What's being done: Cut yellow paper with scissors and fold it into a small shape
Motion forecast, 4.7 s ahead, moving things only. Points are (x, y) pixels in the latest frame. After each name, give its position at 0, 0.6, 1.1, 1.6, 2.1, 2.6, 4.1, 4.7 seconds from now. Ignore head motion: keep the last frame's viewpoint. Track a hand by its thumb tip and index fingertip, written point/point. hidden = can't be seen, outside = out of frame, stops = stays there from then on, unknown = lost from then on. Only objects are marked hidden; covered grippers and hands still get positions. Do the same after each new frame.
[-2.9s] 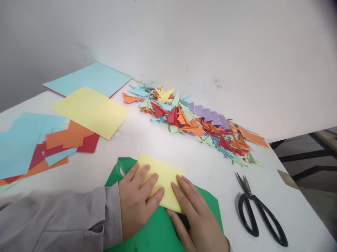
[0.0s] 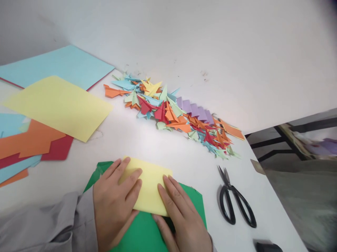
left hand: (139, 201)/(143, 185) (141, 203)/(143, 185) (145, 220)/(150, 187) (141, 250)/(148, 189) outside/(151, 213) outside/(146, 204) outside/(106, 209) (136, 209)/(129, 212)
right hand: (157, 213)/(159, 186) (156, 213)/(159, 186) (148, 226)/(155, 186) (142, 237)/(153, 187) (142, 245)/(154, 189) (133, 246)/(147, 195) outside/(161, 206) (142, 217)/(147, 208)

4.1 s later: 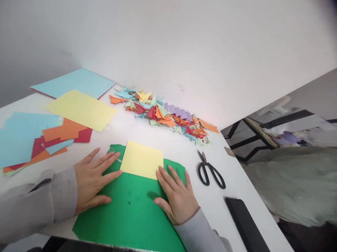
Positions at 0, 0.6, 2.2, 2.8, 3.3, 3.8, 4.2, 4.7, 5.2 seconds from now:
folded yellow paper: (143, 160) (143, 159) (150, 150) (144, 169) (153, 169) (160, 156) (159, 159) (159, 150) (152, 157)
left hand: (115, 199)/(120, 173) (140, 172)/(135, 176) (140, 148)/(139, 153) (141, 149)/(141, 152) (135, 147)/(134, 152) (147, 146)/(144, 125) (139, 147)/(149, 145) (141, 137)/(132, 146) (144, 139)/(138, 147)
right hand: (153, 199)/(157, 172) (144, 176)/(147, 172) (161, 159)/(156, 157) (169, 153)/(160, 150) (166, 152)/(166, 155) (174, 145)/(174, 149) (171, 147)/(170, 147) (189, 145)/(167, 147) (171, 148)/(168, 150)

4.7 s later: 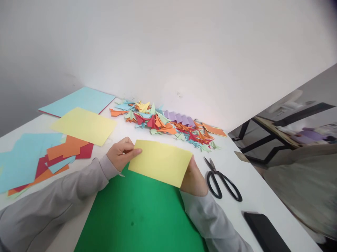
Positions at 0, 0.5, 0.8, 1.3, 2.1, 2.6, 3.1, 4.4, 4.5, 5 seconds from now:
folded yellow paper: (160, 162) (154, 170) (153, 170) (152, 169) (152, 168) (152, 168) (152, 168) (157, 163) (156, 164) (162, 150)
left hand: (141, 150)/(132, 159) (143, 152)/(138, 160) (143, 152)/(141, 157) (141, 150)/(141, 153) (141, 150)/(140, 154) (141, 149)/(139, 153) (141, 151)/(140, 155) (146, 165)/(145, 163) (146, 164)/(145, 162) (146, 169)/(144, 165)
right hand: (191, 155)/(169, 158) (172, 160)/(170, 161) (172, 159)/(171, 164) (171, 161)/(171, 164) (173, 159)/(173, 165) (173, 159)/(173, 165) (172, 159)/(173, 165) (178, 157)/(177, 161) (178, 158)/(176, 158) (169, 162)/(168, 162)

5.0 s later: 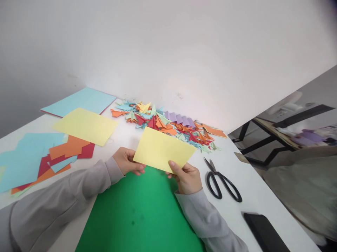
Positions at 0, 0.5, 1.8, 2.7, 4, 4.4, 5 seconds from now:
folded yellow paper: (162, 150) (154, 158) (153, 165) (154, 165) (150, 157) (151, 158) (152, 155)
left hand: (147, 169)/(144, 165) (146, 166)/(153, 165) (150, 177)/(154, 174) (151, 173)/(154, 168) (143, 165)/(147, 162) (145, 165)/(148, 163) (137, 153)/(139, 150)
right hand: (169, 162)/(169, 162) (162, 166)/(161, 168) (158, 176)/(151, 172) (159, 175)/(153, 170) (163, 168)/(157, 166) (164, 171)/(157, 166) (173, 166)/(166, 162)

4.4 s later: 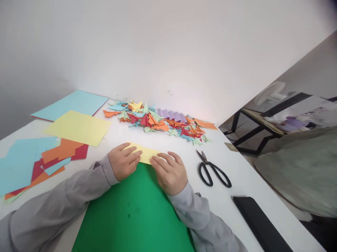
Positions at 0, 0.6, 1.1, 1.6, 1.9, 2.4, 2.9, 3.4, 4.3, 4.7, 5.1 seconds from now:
folded yellow paper: (144, 154) (145, 150) (148, 154) (147, 156) (147, 152) (149, 144) (140, 154) (137, 152) (143, 180) (142, 185) (142, 185)
left hand: (139, 161)/(141, 159) (130, 150)/(132, 147) (140, 162)/(143, 156) (142, 165)/(144, 164) (132, 154)/(133, 152) (132, 144)/(137, 142) (138, 149)/(137, 148) (137, 147)/(134, 146) (145, 170)/(148, 166) (145, 175)/(147, 172) (146, 174)/(150, 172)
right hand: (156, 164)/(150, 161) (165, 159)/(158, 156) (159, 163)/(152, 159) (155, 167)/(148, 162) (165, 160)/(159, 156) (167, 154)/(162, 153) (155, 159)/(152, 164) (154, 159)/(158, 176) (161, 157)/(161, 167) (164, 156)/(163, 167) (165, 154)/(166, 168)

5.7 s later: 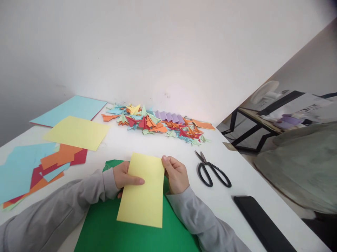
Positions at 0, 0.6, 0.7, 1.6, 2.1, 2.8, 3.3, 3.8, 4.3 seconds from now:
folded yellow paper: (143, 188) (135, 159) (134, 157) (143, 158) (146, 161) (147, 159) (148, 152) (140, 163) (140, 159)
left hand: (145, 182)/(151, 176) (137, 154)/(136, 154) (135, 152)/(134, 150) (136, 164)/(142, 161) (141, 168)/(144, 171) (138, 165)/(140, 167) (129, 152)/(129, 143) (141, 160)/(142, 156) (142, 160)/(143, 157)
right hand: (163, 156)/(165, 170) (150, 166)/(155, 179) (151, 165)/(156, 180) (159, 170)/(152, 164) (150, 172)/(145, 169) (155, 167)/(150, 167) (168, 160)/(162, 158) (157, 162)/(154, 162) (156, 160)/(155, 165)

